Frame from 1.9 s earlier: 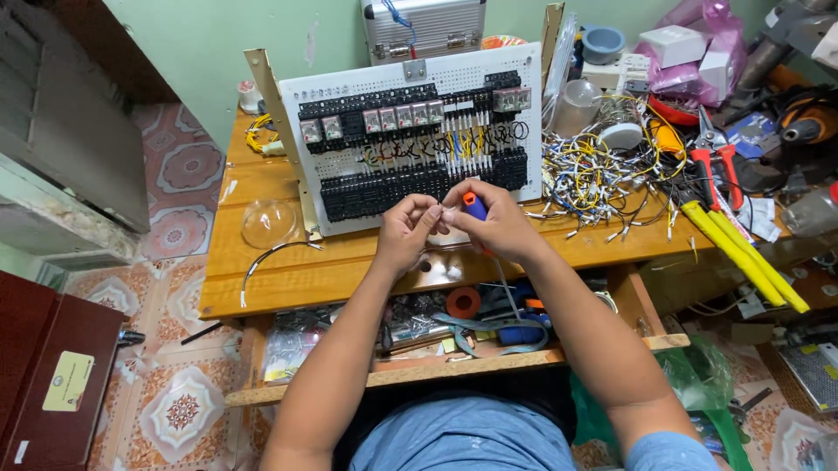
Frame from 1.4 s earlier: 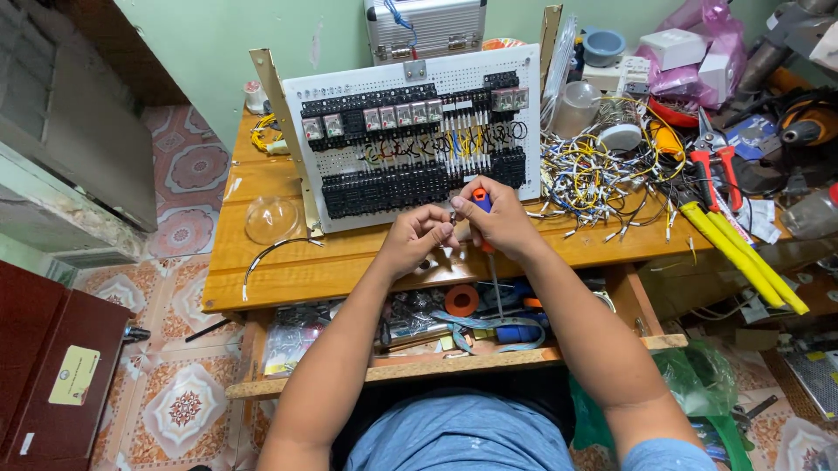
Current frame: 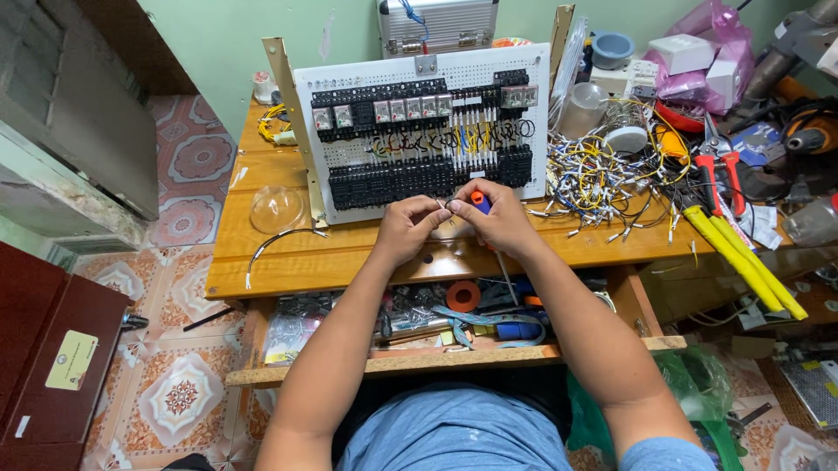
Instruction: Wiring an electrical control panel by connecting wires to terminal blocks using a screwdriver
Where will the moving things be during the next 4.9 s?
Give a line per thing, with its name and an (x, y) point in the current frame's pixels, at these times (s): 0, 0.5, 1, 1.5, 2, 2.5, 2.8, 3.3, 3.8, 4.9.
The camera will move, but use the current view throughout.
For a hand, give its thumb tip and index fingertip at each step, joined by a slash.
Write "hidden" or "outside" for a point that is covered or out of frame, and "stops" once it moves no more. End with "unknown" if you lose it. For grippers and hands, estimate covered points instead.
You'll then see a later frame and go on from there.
blue and orange screwdriver: (492, 241) (492, 239) (492, 240) (491, 242) (487, 242) (464, 249) (400, 187) (368, 179) (366, 198) hidden
short black wire with white ferrules: (443, 204) (426, 193) (352, 146) (363, 148) (365, 149) (366, 151) (364, 152) (364, 151) (365, 150) hidden
left hand: (447, 210)/(447, 211) (430, 190)/(429, 189) (353, 147)/(351, 153) (363, 150)/(361, 153) (365, 153)/(365, 152) (366, 155)/(360, 153) stops
right hand: (451, 204)/(454, 202) (454, 202)/(457, 196) (452, 208)/(456, 203) (451, 213)/(453, 206) (449, 214)/(452, 208) (443, 227)/(438, 197) (400, 200)/(417, 197) (370, 195)/(372, 199) (354, 206)/(343, 206) (348, 200)/(335, 183)

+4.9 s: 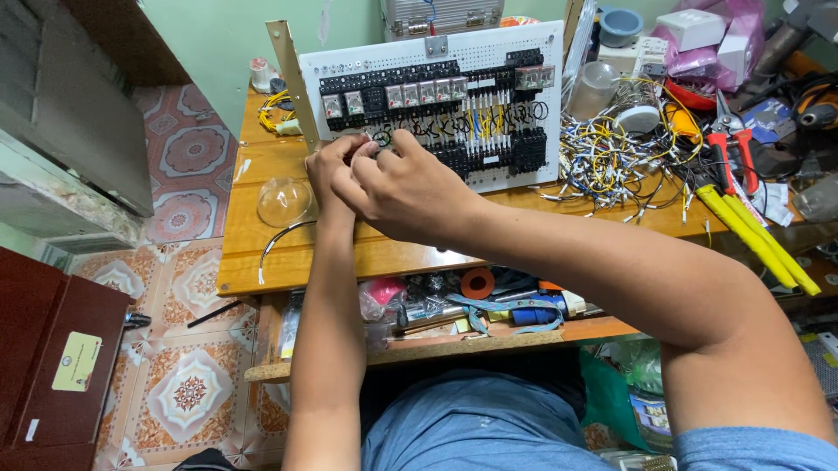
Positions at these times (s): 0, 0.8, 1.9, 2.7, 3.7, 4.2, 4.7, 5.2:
left hand: (375, 146)/(371, 138) (372, 147)/(370, 139) (375, 148)/(371, 138) (375, 145)/(370, 138) (380, 131)/(373, 135) (356, 143)/(356, 154) (363, 133)/(358, 128) (371, 138)/(355, 129)
right hand: (371, 188)/(356, 170) (359, 190)/(343, 180) (370, 208)/(351, 173) (365, 205)/(352, 170) (485, 187)/(480, 194) (473, 194)/(471, 201) stops

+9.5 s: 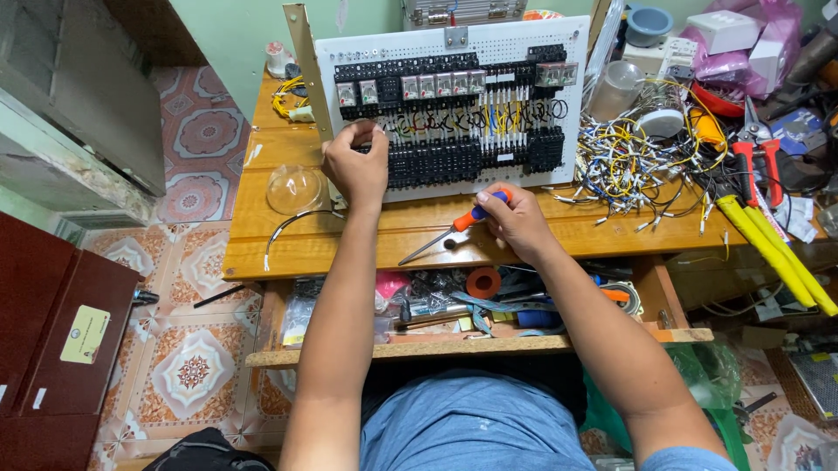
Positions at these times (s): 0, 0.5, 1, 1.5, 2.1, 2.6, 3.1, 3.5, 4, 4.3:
blue and orange screwdriver: (462, 222) (461, 224) (462, 224) (470, 188) (399, 126) (393, 129) hidden hidden hidden hidden
right hand: (479, 197)/(478, 204) (479, 197)/(477, 205) (479, 198)/(477, 205) (491, 174)/(489, 166) (396, 140)/(409, 119) (373, 133)/(388, 114) (351, 128)/(362, 121) (360, 132)/(340, 117) (363, 133)/(334, 112) (367, 130)/(338, 115)

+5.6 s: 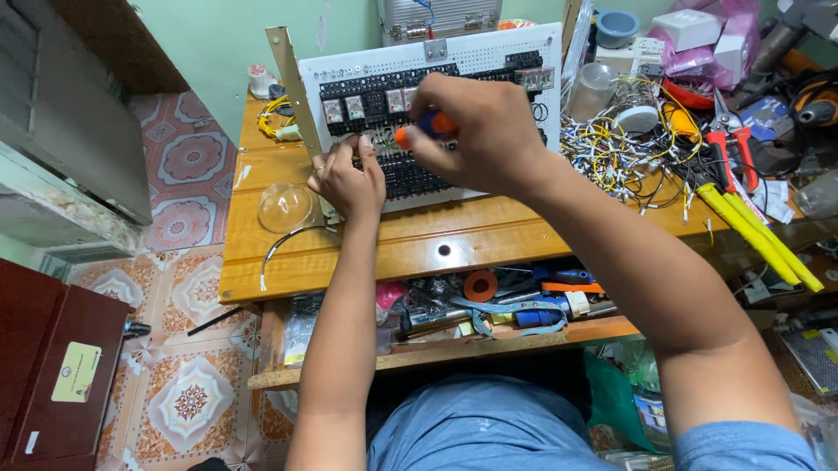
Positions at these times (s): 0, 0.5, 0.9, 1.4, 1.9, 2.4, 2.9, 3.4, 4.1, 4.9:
blue and orange screwdriver: (406, 136) (490, 207) (482, 227) (484, 227) (485, 227) (486, 227) (487, 227) (526, 214) (678, 177) (633, 143)
left hand: (361, 138)/(363, 139) (374, 155)/(366, 144) (372, 153)/(365, 148) (370, 148)/(365, 149) (372, 147)/(366, 145) (374, 155)/(365, 147) (368, 155)/(361, 144) (372, 151)/(361, 146) stops
right hand: (404, 134)/(420, 119) (502, 178)/(498, 180) (493, 204)/(490, 206) (493, 205)/(491, 207) (493, 206)/(492, 206) (495, 206)/(493, 207) (494, 206)/(493, 206) (534, 168)/(524, 182) (655, 176)/(661, 178) (644, 159)/(625, 139)

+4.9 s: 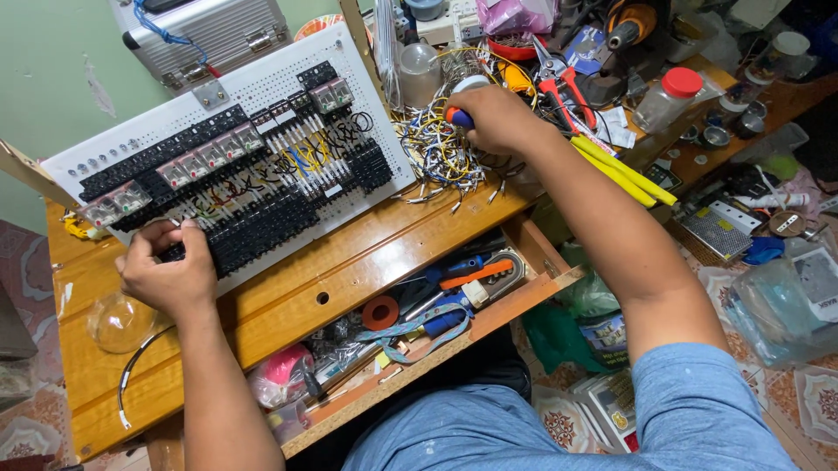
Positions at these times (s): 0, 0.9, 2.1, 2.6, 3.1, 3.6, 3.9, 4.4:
blue and orange screwdriver: (460, 120) (469, 106) (375, 194) (354, 257) (359, 251) (358, 253) (361, 246) (362, 245)
short black wire with white ferrules: (182, 218) (181, 217) (160, 226) stops
short black wire with white ferrules: hidden hidden (351, 210) (301, 253) (292, 249) (303, 246) (302, 239) (307, 239)
left hand: (179, 226)/(175, 226) (178, 225)/(178, 231) (169, 239)/(162, 238) (290, 246)/(293, 235) (272, 238)/(277, 230) (304, 250)/(302, 240) (292, 242)/(291, 240) (300, 244)/(304, 243)
right hand: (475, 134)/(452, 119) (466, 124)/(462, 104) (360, 212)/(349, 200) (311, 268)/(308, 253) (312, 254)/(313, 239) (307, 249)/(312, 239) (311, 238)/(314, 228) (314, 239)/(314, 227)

